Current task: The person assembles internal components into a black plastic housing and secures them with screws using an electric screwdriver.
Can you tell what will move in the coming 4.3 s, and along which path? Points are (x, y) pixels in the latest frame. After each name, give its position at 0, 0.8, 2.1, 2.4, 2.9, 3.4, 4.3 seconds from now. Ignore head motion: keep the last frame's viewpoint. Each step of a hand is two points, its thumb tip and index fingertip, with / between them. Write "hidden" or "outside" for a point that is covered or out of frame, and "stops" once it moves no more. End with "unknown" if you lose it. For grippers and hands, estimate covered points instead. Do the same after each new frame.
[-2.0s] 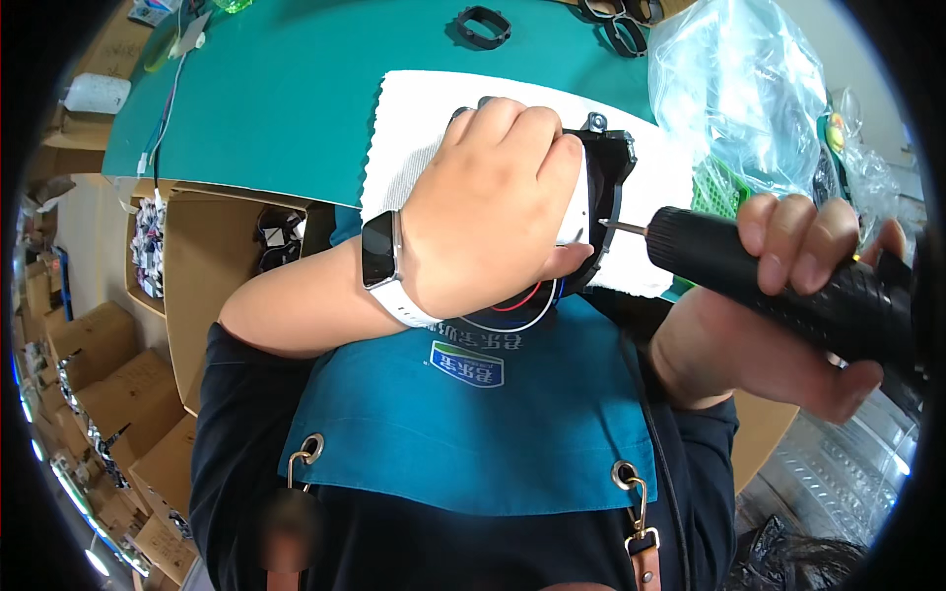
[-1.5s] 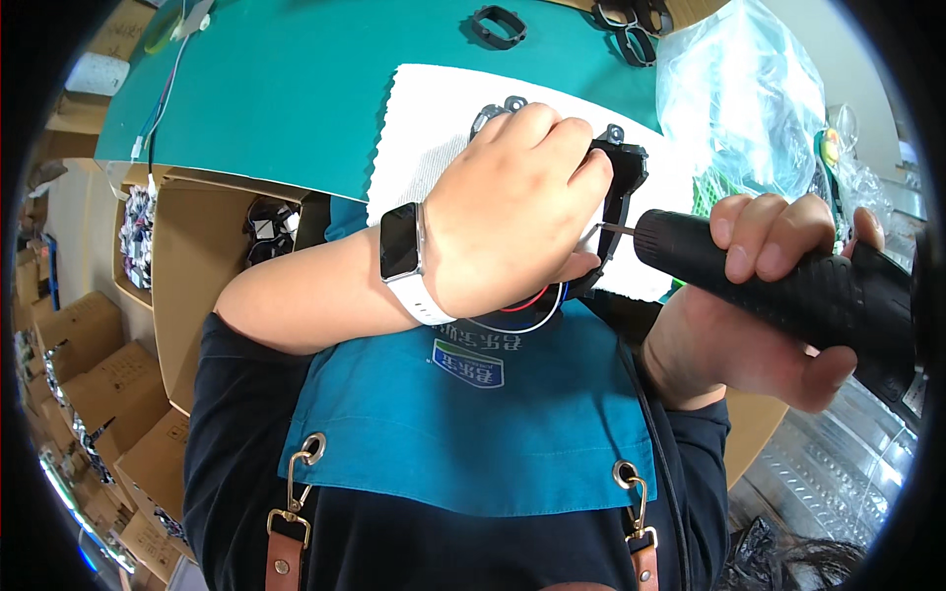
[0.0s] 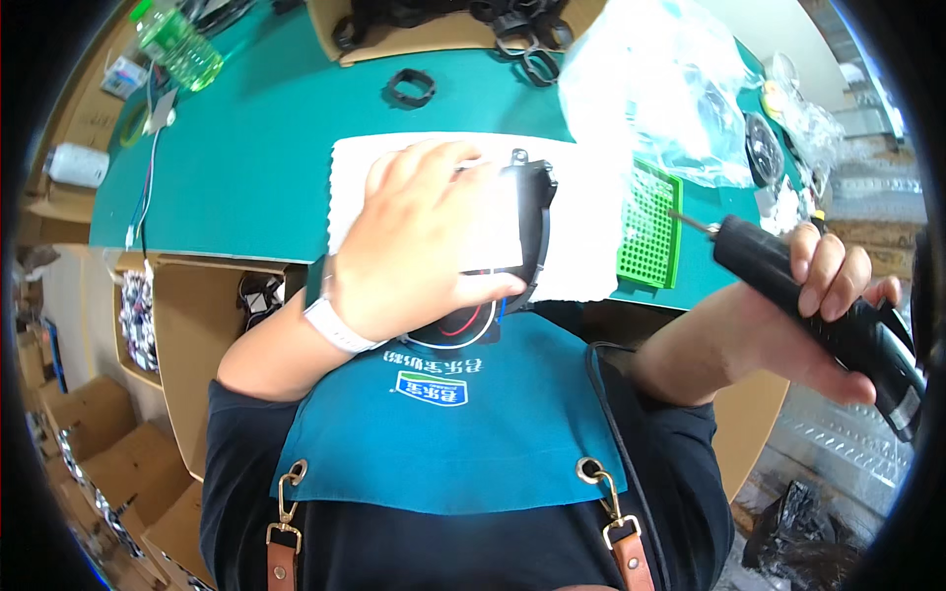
black electric screwdriver: (810, 303) (781, 269) (784, 318) (629, 270) (454, 237) (341, 239) (801, 223)
black housing with wired metal plate: (495, 229) (470, 238) (480, 241) (477, 235) (471, 218) (470, 217) (476, 226)
left hand: (496, 273)/(491, 171) (450, 275)/(453, 180) (427, 311)/(468, 255) (441, 279)/(470, 258) (460, 267)/(475, 257) (459, 263)/(471, 250) (458, 294)/(469, 292)
right hand: (846, 426)/(879, 294) (804, 303)/(790, 221) (833, 366)/(845, 306) (803, 416)/(813, 259) (692, 355)/(613, 152) (590, 390)/(423, 92) (808, 202)/(813, 174)

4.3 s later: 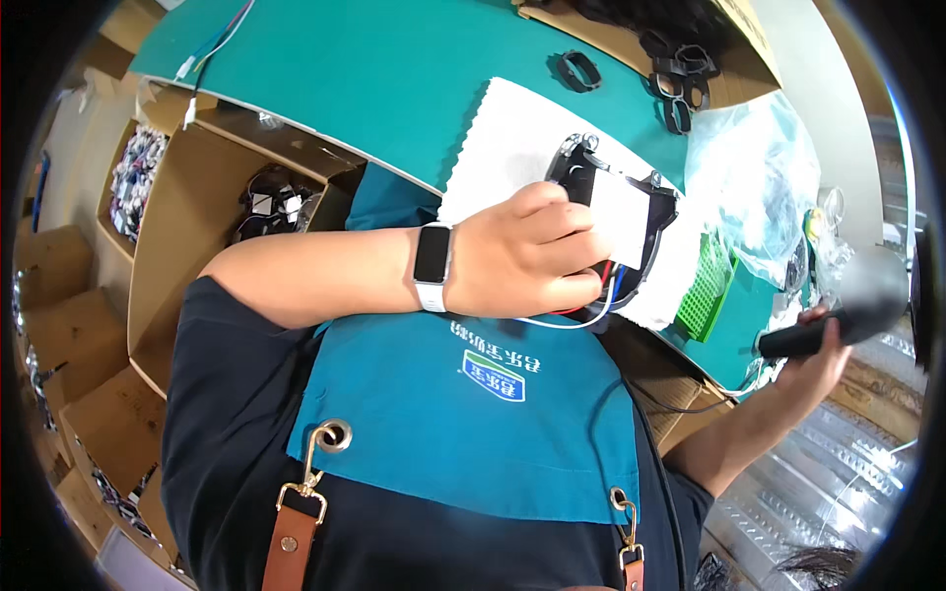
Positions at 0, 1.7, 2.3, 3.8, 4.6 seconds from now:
black electric screwdriver: (820, 332) hidden (765, 330) stops
black housing with wired metal plate: (613, 229) (341, 248) hidden hidden hidden
clear plastic bag of lenses: (751, 177) (751, 177) (751, 177) (754, 158) (760, 166)
left hand: (563, 281)/(585, 285) (337, 260)/(331, 269) (156, 142)/(148, 132) (691, 167)/(727, 138) (649, 183)/(666, 153)
right hand: (828, 319)/(837, 300) (773, 328)/(798, 334) (630, 428)/(631, 429) (786, 164)/(796, 155) (773, 247)/(803, 252)

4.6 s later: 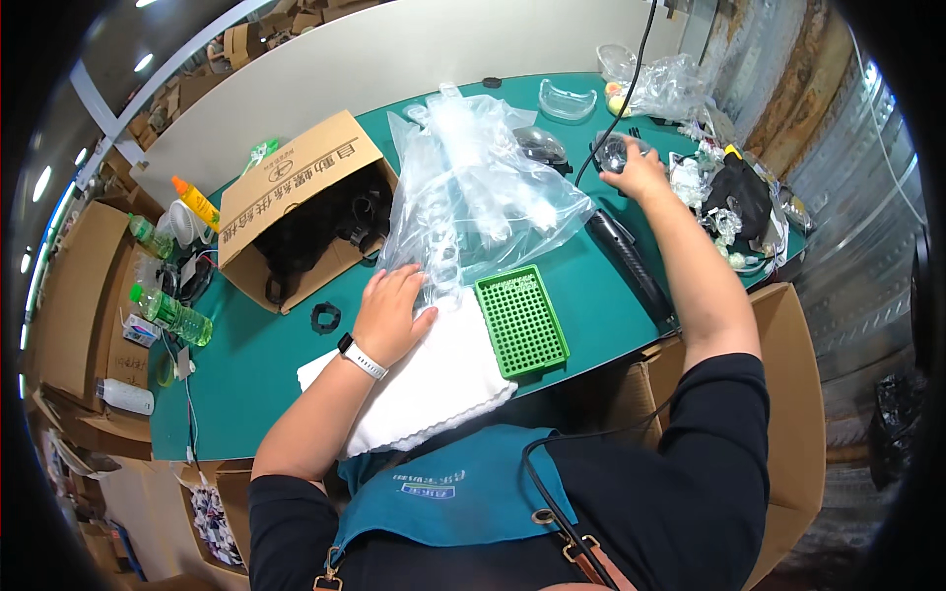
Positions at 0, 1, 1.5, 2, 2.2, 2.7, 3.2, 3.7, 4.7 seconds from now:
black housing with film-wrapped cover: (618, 154) (693, 143) (675, 167) (617, 198) (624, 215) stops
black housing with film-wrapped cover: (541, 148) (541, 148) (541, 148) (541, 148) (541, 148) (546, 146) (579, 57) (314, 376) (389, 389)
left hand: (430, 309)/(420, 279) (387, 332)/(410, 286) (346, 425)/(356, 383) (329, 418)/(329, 381) (337, 419)/(341, 384) (357, 421)/(367, 391) (353, 442)/(387, 403) (318, 398)/(335, 341) (373, 434)/(343, 388)
right hand: (605, 176)/(629, 137) (730, 170)/(738, 158) (721, 171)/(726, 147) (637, 203)/(633, 181) (583, 143)/(581, 124) (545, 143)/(556, 129) (620, 46)/(617, 21) (387, 430)/(346, 421) (457, 357)/(444, 330)

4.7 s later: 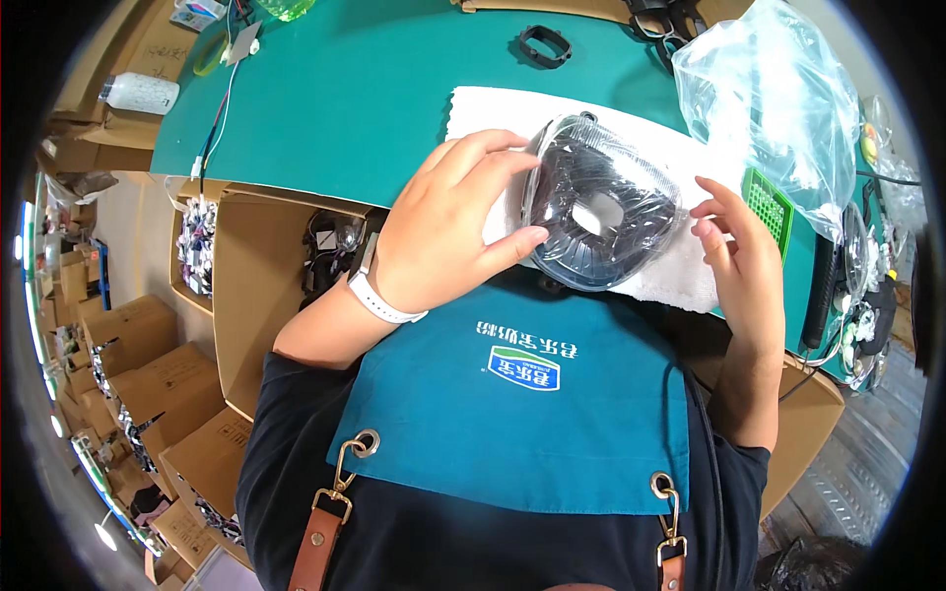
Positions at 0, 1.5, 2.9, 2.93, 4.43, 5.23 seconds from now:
black housing with film-wrapped cover: (603, 204) (587, 208) (591, 206) (592, 206) (601, 229) (412, 92)
left hand: (529, 244)/(535, 159) (564, 146)/(536, 149) (564, 269)/(571, 151) (564, 271)/(571, 152) (575, 256)/(615, 184) (370, 126)/(349, 51)
right hand: (693, 226)/(697, 184) (607, 136)/(581, 108) (568, 99)/(573, 97) (569, 87)/(573, 83) (754, 273)/(777, 237) (765, 285)/(788, 254)

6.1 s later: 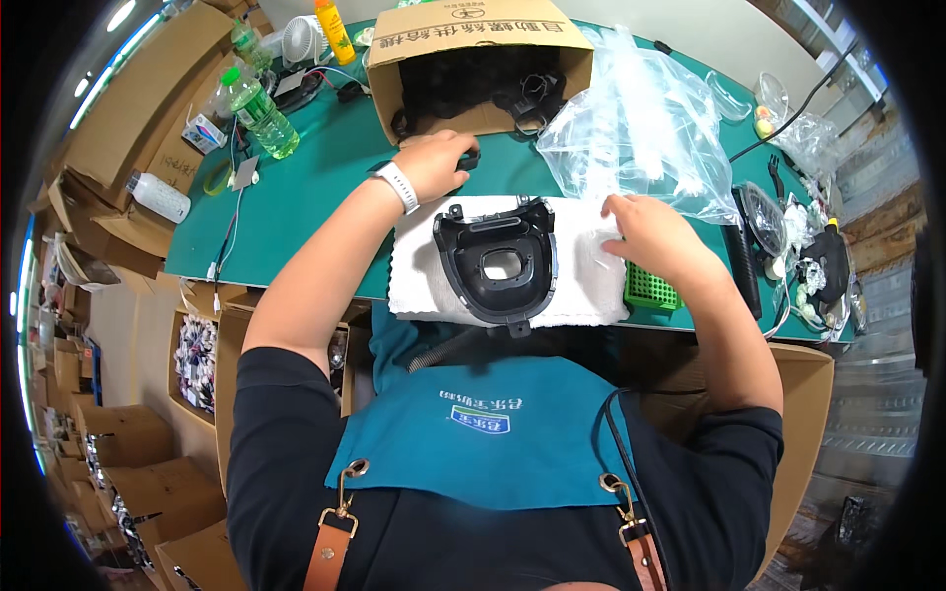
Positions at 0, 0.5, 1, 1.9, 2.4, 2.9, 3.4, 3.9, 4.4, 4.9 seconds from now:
black plastic ring: (466, 157) (555, 149) (487, 186) stops
square metal plate with wires: (244, 174) (244, 174) (244, 174) (247, 162) (223, 192) (530, 336) (376, 161) (387, 174) stops
left hand: (466, 168)/(468, 147) (545, 173)/(535, 151) (348, 134)/(340, 136) (247, 170)/(242, 173) (214, 237)/(214, 218) (493, 402)/(524, 302) (391, 181)/(372, 132) (524, 203)/(527, 185) (635, 219)/(631, 217) (622, 212)/(620, 211)
right hand: (613, 241)/(612, 217) (643, 187)/(648, 183) (705, 249)/(709, 247) (669, 307)/(660, 292) (616, 304)/(632, 226) (544, 346)/(484, 269) (621, 245)/(614, 234) (628, 201)/(633, 195) (670, 209)/(678, 212) (668, 208)/(664, 178)

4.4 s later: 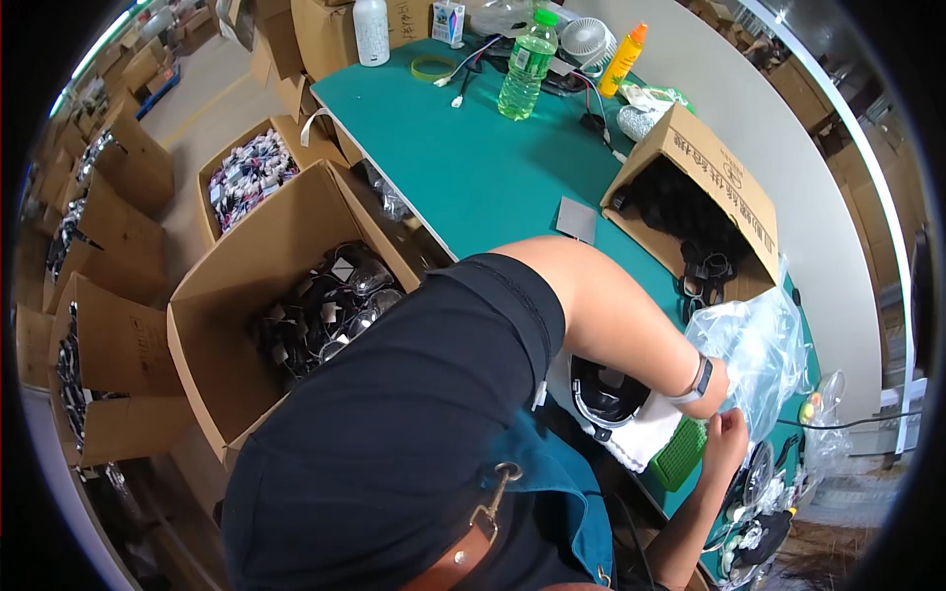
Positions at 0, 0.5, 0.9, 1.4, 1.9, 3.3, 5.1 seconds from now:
clear plastic bag of lenses: (754, 352) (752, 351) (757, 350) (758, 351) (767, 356) (729, 355) (729, 355)
left hand: (690, 405)/(687, 400) (686, 393)/(684, 389) (700, 382)/(703, 375) (703, 365)/(705, 362) (696, 370)/(701, 361) (555, 405)/(575, 397) (585, 239)/(587, 204)
right hand: (715, 417)/(718, 423) (718, 417)/(733, 396) (724, 417)/(738, 395) (710, 419)/(718, 406) (709, 390)/(717, 386) (602, 418)/(618, 393) (604, 419)/(612, 407)

